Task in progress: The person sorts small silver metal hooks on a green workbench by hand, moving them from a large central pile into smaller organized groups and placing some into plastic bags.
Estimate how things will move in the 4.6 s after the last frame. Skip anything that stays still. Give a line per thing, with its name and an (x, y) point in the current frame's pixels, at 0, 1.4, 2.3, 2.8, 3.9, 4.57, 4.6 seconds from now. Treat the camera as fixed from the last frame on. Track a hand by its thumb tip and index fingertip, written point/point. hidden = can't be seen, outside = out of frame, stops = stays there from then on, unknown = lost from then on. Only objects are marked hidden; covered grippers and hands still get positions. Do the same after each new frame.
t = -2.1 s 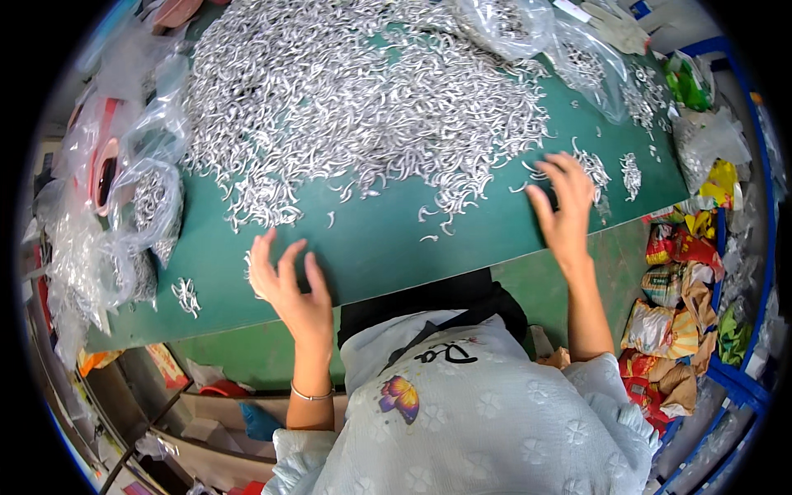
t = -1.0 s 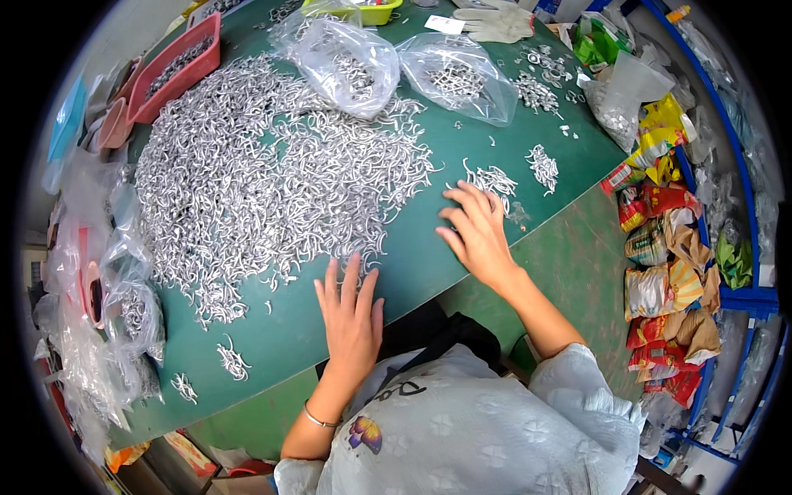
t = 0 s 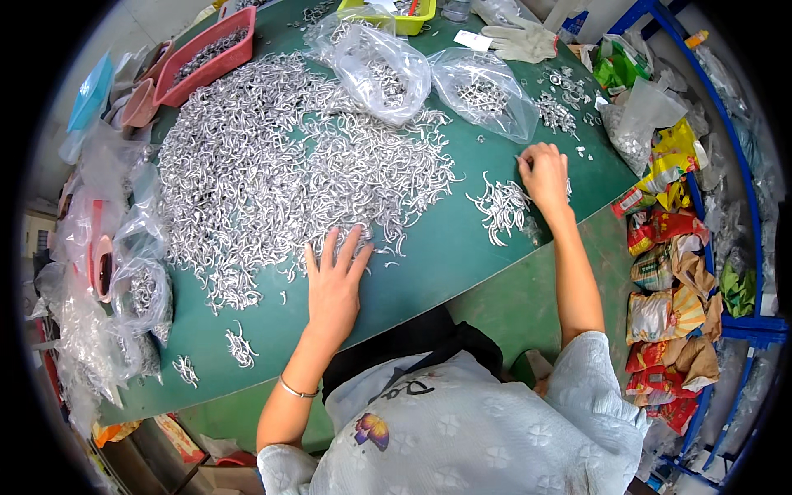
left hand: (346, 274)/(368, 245) (303, 245)/(320, 227) (332, 283)/(334, 268) (310, 287)/(306, 269) (339, 317)/(342, 297) (368, 337)/(351, 314) (370, 334)/(354, 311)
right hand: (523, 159)/(527, 161) (368, 285)/(351, 254) (393, 219)/(388, 201) (419, 241)/(411, 230) (395, 282)/(385, 268) (393, 288)/(389, 275) (399, 280)/(393, 264)

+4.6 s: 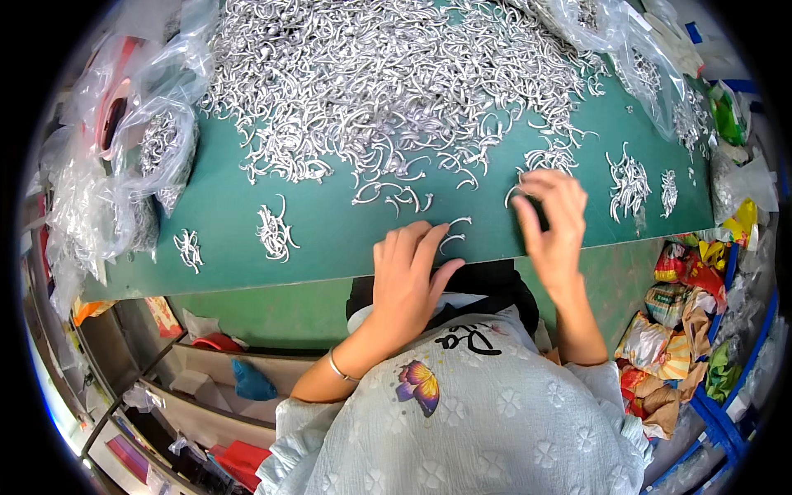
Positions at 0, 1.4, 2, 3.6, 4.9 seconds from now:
curved silver hook: (459, 220) (464, 222) (516, 217) hidden hidden
left hand: (449, 257)/(446, 225) (449, 256)/(454, 244) (440, 254)/(444, 243) (439, 251)/(442, 242) (468, 259)/(482, 240)
right hand: (507, 208)/(514, 188) (483, 217)/(488, 207) (524, 224)/(533, 216) (573, 195)/(583, 194) (508, 234)/(512, 221)

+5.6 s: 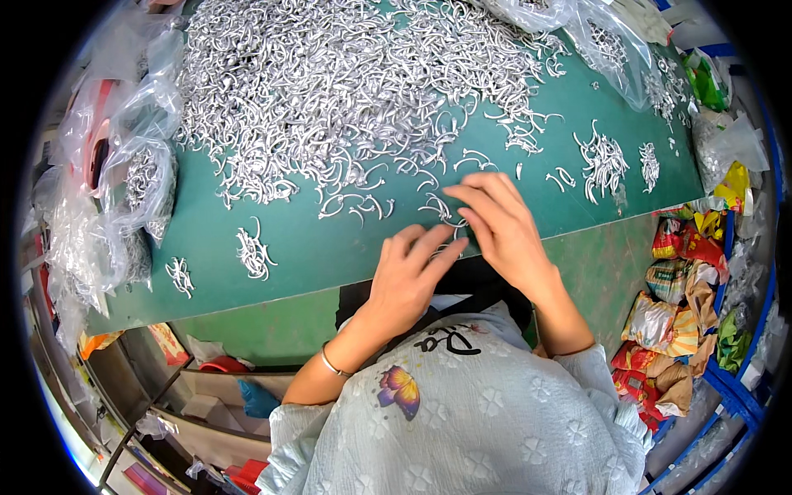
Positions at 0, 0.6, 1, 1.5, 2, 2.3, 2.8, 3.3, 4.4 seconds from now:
curved silver hook: hidden (424, 197) (424, 197) (528, 193) (538, 188) (538, 191) hidden hidden hidden
right hand: (467, 218)/(455, 199) (476, 211)/(470, 199) (462, 209)/(451, 195) (536, 205)/(543, 200) (543, 203)/(556, 195) (535, 204)/(552, 188) (527, 169)/(543, 143) (513, 138)/(516, 120) (555, 173)/(561, 162)

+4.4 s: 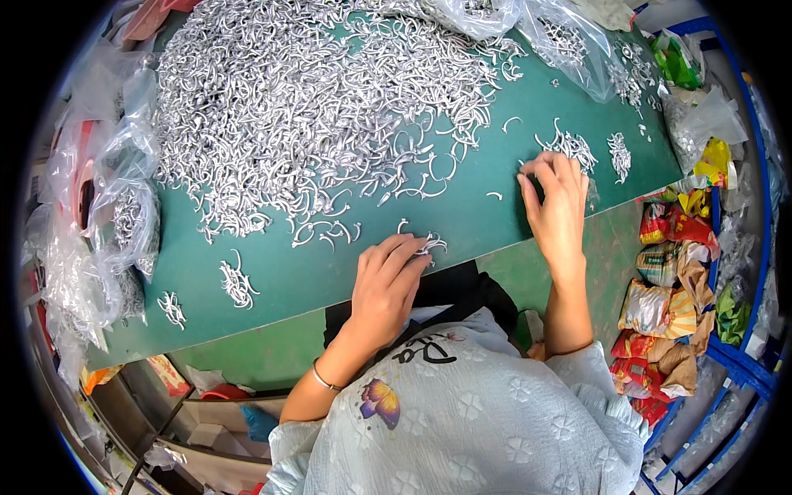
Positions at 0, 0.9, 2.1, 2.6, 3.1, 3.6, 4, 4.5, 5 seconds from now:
small bunch of silver hooks: (432, 245) (435, 245) (441, 244) (447, 243) (448, 230) (438, 241) (438, 241) (438, 241) (448, 232)
left hand: (416, 273)/(426, 258) (416, 273)/(428, 259) (420, 271)/(432, 258) (424, 270)/(438, 256) (429, 264)/(444, 239) (397, 258)/(407, 227) (357, 227)/(360, 209) (420, 250)/(420, 225) (448, 272)/(449, 241)
right hand: (521, 176)/(525, 166) (485, 186)/(491, 170) (531, 177)/(537, 176) (484, 191)/(491, 188) (462, 225)/(459, 212) (438, 256)/(434, 206) (461, 229)/(463, 190) (481, 152)/(475, 133) (454, 185)/(441, 168)

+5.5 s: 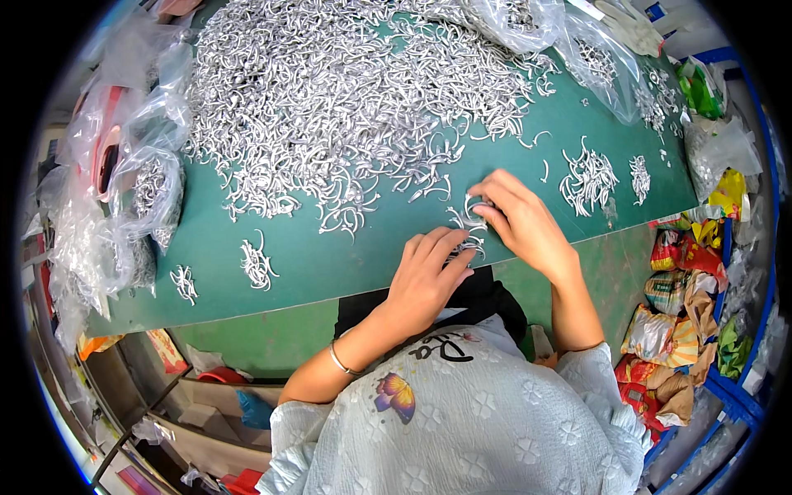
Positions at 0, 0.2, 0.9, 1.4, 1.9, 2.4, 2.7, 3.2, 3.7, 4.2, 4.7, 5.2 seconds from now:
small bunch of silver hooks: (468, 231) (469, 235) (460, 243) (446, 271) (382, 319) (252, 252) (254, 252) (241, 265) stops
left hand: (466, 276)/(473, 252) (466, 276)/(473, 253) (464, 276)/(456, 249) (427, 247)/(477, 253) (379, 289)/(402, 303) (253, 234)/(244, 224) (278, 236)/(250, 227) (352, 253)/(332, 229) (383, 233)/(375, 207) (386, 206)/(393, 194) (318, 180)/(314, 155) (362, 210)/(364, 186)
right hand: (479, 206)/(479, 188) (463, 203)/(459, 186) (471, 236)/(460, 202) (457, 295)/(442, 261) (470, 284)/(466, 281) (463, 276)/(459, 275) (426, 253)/(415, 217) (452, 196)/(441, 192) (477, 173)/(472, 162) (475, 163)/(475, 150) (444, 171)/(442, 133) (461, 184)/(459, 161)

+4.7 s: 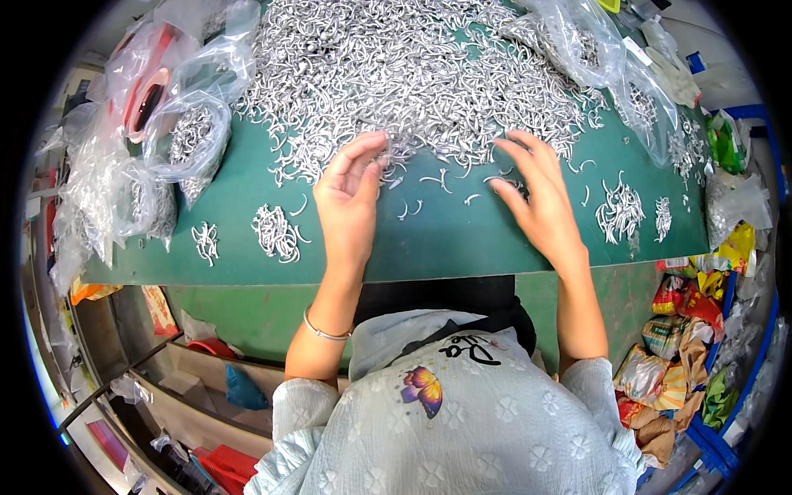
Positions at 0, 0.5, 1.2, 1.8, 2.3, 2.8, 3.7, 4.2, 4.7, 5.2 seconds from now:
left hand: (380, 162)/(381, 137) (413, 200)/(421, 177) (457, 248)/(465, 233) (468, 273)/(481, 262) (468, 245)/(475, 234) (471, 259)/(485, 245) (464, 260)/(469, 246) (464, 262)/(478, 250) (459, 270)/(474, 252) (462, 272)/(478, 256)
right hand: (497, 179)/(503, 143) (508, 194)/(511, 172) (486, 181)/(491, 176) (510, 206)/(516, 204) (496, 230)/(498, 219) (496, 195)/(500, 179) (482, 223)/(487, 218) (539, 193)/(541, 181) (502, 198)/(503, 185) (479, 191)/(487, 153)

